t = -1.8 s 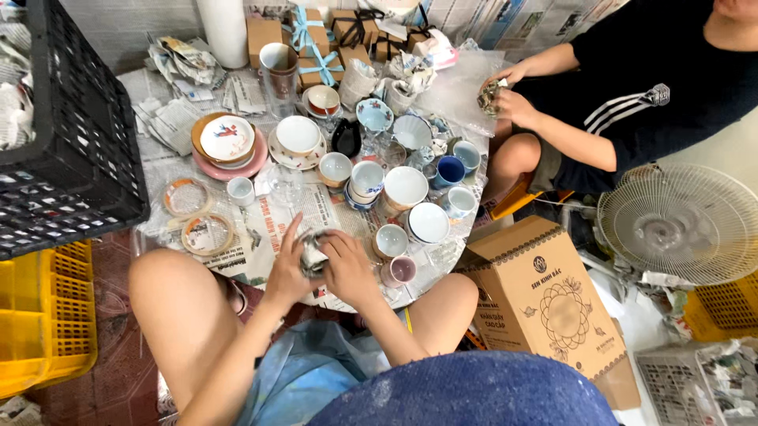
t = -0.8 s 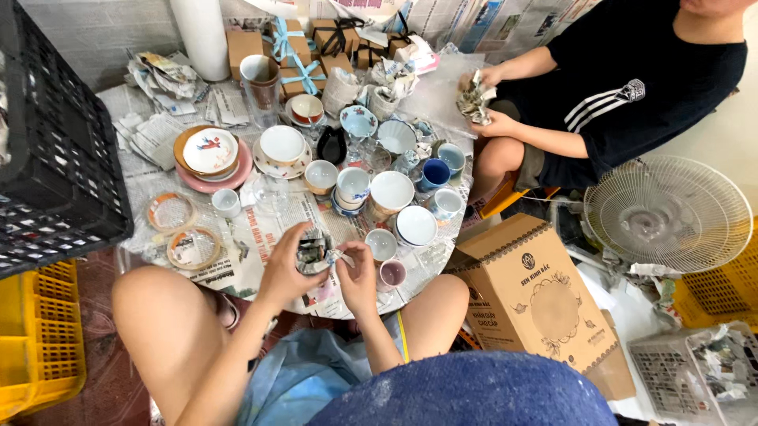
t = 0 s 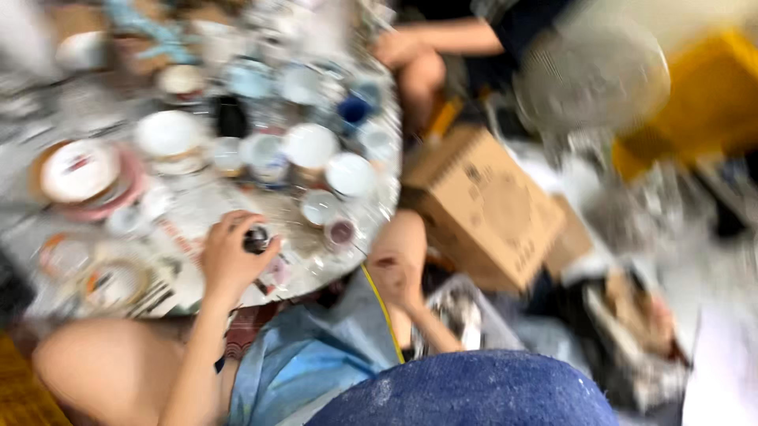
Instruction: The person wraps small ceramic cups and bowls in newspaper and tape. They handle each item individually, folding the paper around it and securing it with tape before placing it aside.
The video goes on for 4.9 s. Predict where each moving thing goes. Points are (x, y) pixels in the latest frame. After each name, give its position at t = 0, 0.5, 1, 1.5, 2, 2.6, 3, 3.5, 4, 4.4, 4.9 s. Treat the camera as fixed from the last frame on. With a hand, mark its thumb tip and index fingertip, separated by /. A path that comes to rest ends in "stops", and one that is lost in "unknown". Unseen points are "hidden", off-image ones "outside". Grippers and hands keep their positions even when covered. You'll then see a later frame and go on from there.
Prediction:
newspaper-wrapped tall cup: (255, 240) (344, 260) (304, 239) (238, 259) (241, 262) (234, 267) (254, 248) (243, 249) (249, 259) (244, 260) (196, 261)
left hand: (277, 241)/(262, 223) (300, 279)/(303, 244) (292, 259)/(279, 211) (279, 281)/(228, 213) (261, 269)/(249, 243) (265, 268)/(262, 239) (271, 243)/(266, 233) (275, 260)/(229, 214) (274, 263)/(260, 232) (272, 266)/(250, 224) (205, 246)/(188, 241)
right hand: (384, 270)/(382, 260) (372, 383)/(385, 375) (464, 322)/(468, 316) (280, 271)/(277, 250) (280, 253)/(280, 225) (272, 270)/(279, 256) (291, 236)/(290, 232) (278, 227)/(267, 220) (272, 241)/(270, 225) (277, 232)/(262, 230) (243, 279)/(233, 235)

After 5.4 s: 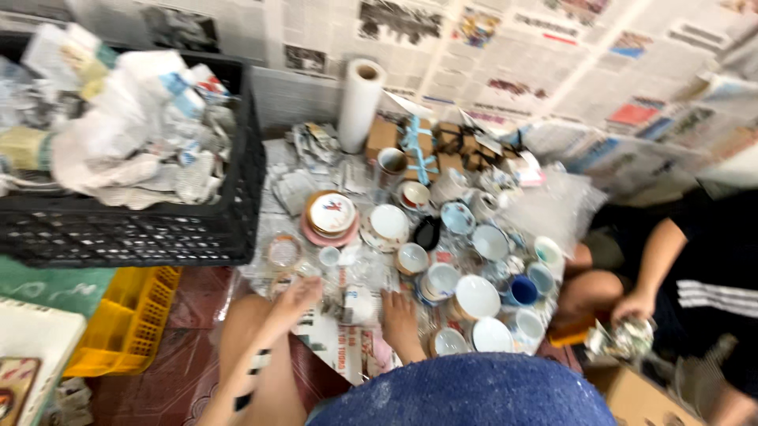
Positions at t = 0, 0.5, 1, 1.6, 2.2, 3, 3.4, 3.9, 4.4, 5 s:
black plastic crate of crumpled newspaper: (124, 148) (124, 148) (124, 148) (124, 148) (116, 144) (103, 129) (111, 107) (194, 136) (208, 149) (63, 156)
left hand: (321, 288)/(322, 273) (205, 233)/(204, 224) (93, 203)/(86, 206) (65, 201)/(63, 200) outside (124, 158)/(100, 137) (301, 176)/(306, 153) (389, 206)/(399, 170) (375, 204)/(389, 171) (268, 187)/(265, 166)
right hand: (389, 317)/(385, 288) (372, 322)/(383, 281) (367, 270)/(401, 268) (357, 260)/(379, 241) (255, 174)/(273, 152) (276, 175)/(288, 145) (298, 175)/(314, 138) (397, 211)/(414, 164) (396, 211)/(412, 167) (282, 190)/(291, 151)

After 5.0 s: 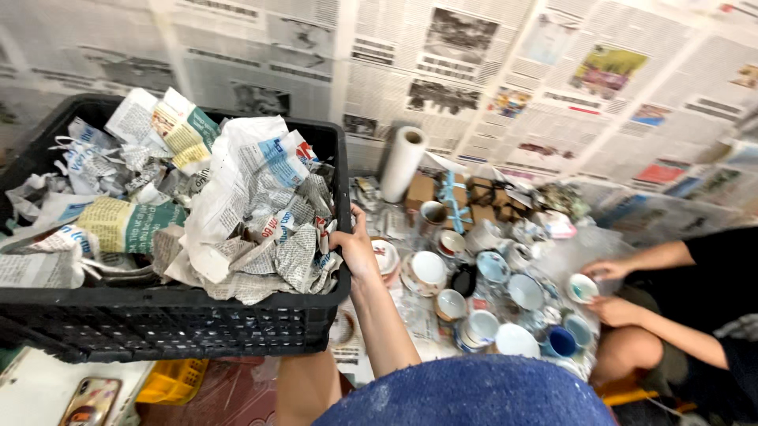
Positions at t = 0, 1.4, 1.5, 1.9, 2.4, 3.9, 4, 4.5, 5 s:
newspaper-wrapped tall cup: (427, 359) (427, 359) (427, 359) (427, 359) (427, 359) (413, 365) (422, 370) (443, 402) (413, 409)
black plastic crate of crumpled newspaper: (172, 219) (192, 193) (205, 193) (401, 352) stops
right hand: (332, 241)/(342, 205) (309, 239)/(324, 214) (306, 237)/(323, 214) (362, 296)/(369, 274) outside/(420, 425) (406, 389)/(447, 362) (411, 388)/(452, 364) (438, 395)/(454, 375) (435, 369)/(433, 365)

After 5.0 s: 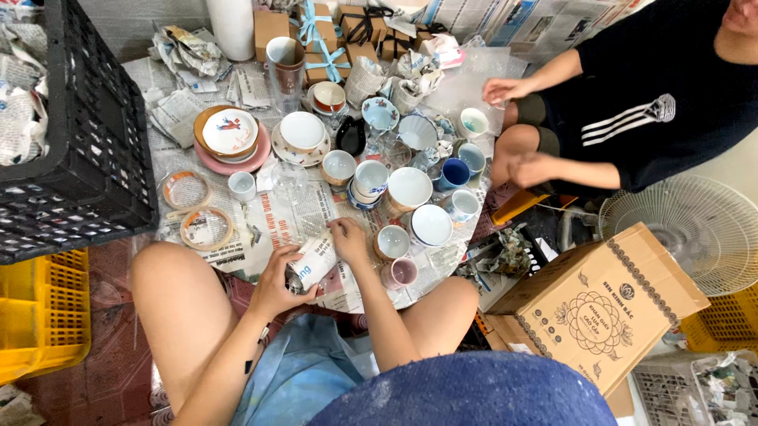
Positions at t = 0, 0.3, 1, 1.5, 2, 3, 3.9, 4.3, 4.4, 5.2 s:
newspaper-wrapped tall cup: (311, 263) (303, 256) (324, 233) (345, 141) (393, 27) (364, 45) (345, 39) stops
white tissue: (268, 178) (268, 178) (268, 178) (268, 178) (268, 178) (268, 178) (268, 178) (268, 178) (268, 178) (254, 171)
left hand: (317, 285)/(300, 254) (308, 275)/(272, 242) (334, 254)/(317, 201) (328, 185)/(319, 153) (357, 96)/(348, 79) (356, 104)/(351, 84) (290, 130)/(289, 117) (265, 206)/(261, 199) (280, 225)/(277, 215) (262, 173)/(262, 170)
right hand: (335, 224)/(333, 222) (336, 222)/(335, 220) (306, 260)/(338, 211) (334, 156)/(365, 132) (382, 35)/(414, 24) (360, 69)/(372, 47) (331, 123)/(333, 91) (310, 240)/(308, 233) (301, 253)/(298, 246) (289, 284)/(286, 274)

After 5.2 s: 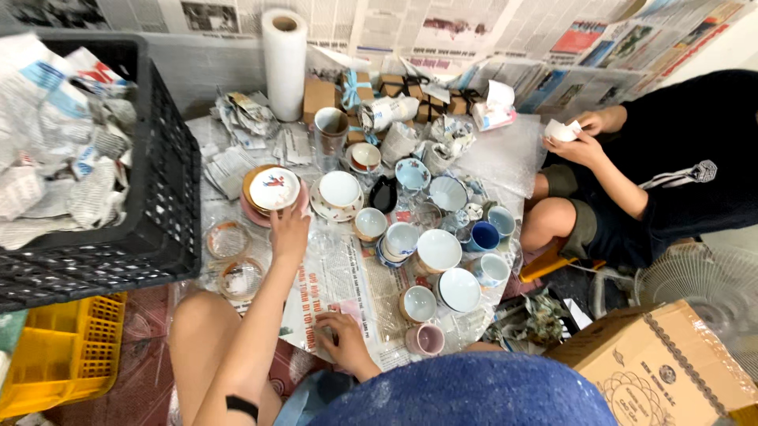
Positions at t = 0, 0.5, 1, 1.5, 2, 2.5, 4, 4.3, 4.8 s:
white tissue: (298, 227) (292, 224) (347, 301) (356, 276) (368, 285) (339, 303) (351, 304) (373, 312) (371, 322)
clear drinking glass: (323, 240) (323, 240) (319, 244) (333, 264) (333, 285) (327, 282) (342, 281) stops
small white ceramic cup: (282, 236) (282, 236) (282, 236) (282, 236) (282, 236) (282, 236) (303, 271) (349, 327) (355, 325)
left hand: (305, 227)/(304, 224) (285, 233)/(285, 225) (329, 264)/(308, 237) (340, 283)/(337, 254) (336, 302)/(326, 266) (333, 294)/(315, 259) (315, 285)/(293, 259) (356, 341)/(357, 304) (365, 334)/(358, 309)
right hand: (322, 340)/(320, 329) (319, 329)/(316, 319) (348, 307)/(341, 300) (355, 287)/(368, 274) (363, 283)/(363, 270) (350, 300)/(331, 294) (358, 305)/(363, 298) (361, 317)/(365, 306) (365, 337)/(368, 310)

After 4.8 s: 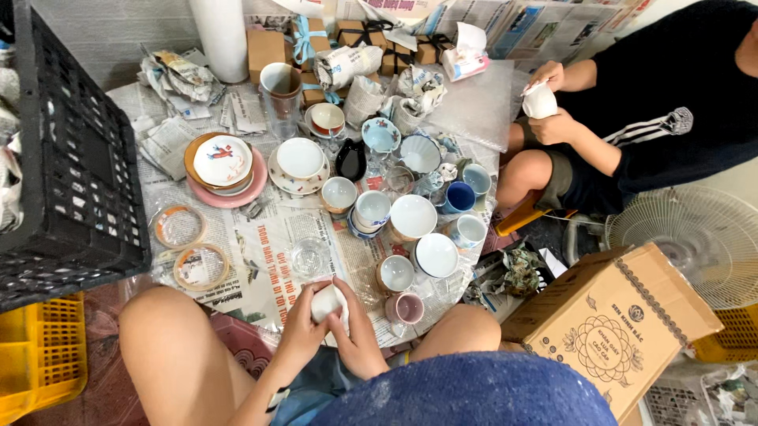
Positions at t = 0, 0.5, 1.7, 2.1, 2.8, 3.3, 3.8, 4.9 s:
white tissue: (340, 302) (372, 293) (373, 283) (272, 253) (275, 179) hidden hidden (277, 196)
small white ceramic cup: (326, 304) (302, 295) (340, 295) (346, 285) (346, 285) (346, 285) hidden hidden
newspaper scrap with blue print: hidden hidden hidden hidden hidden hidden (483, 408) (351, 328)
left hand: (338, 312)/(328, 286) (323, 313)/(301, 285) (346, 314)/(336, 278) (275, 264)/(271, 243) (280, 206)/(280, 201) (510, 326)/(520, 320) (451, 361)/(449, 363) (345, 338)/(342, 317)
right hand: (337, 315)/(338, 287) (378, 285)/(363, 279) (368, 287)/(370, 270) (332, 299)/(334, 282) (420, 342)/(417, 337) (501, 416)/(503, 409) (475, 407)/(492, 414) (363, 358)/(363, 317)

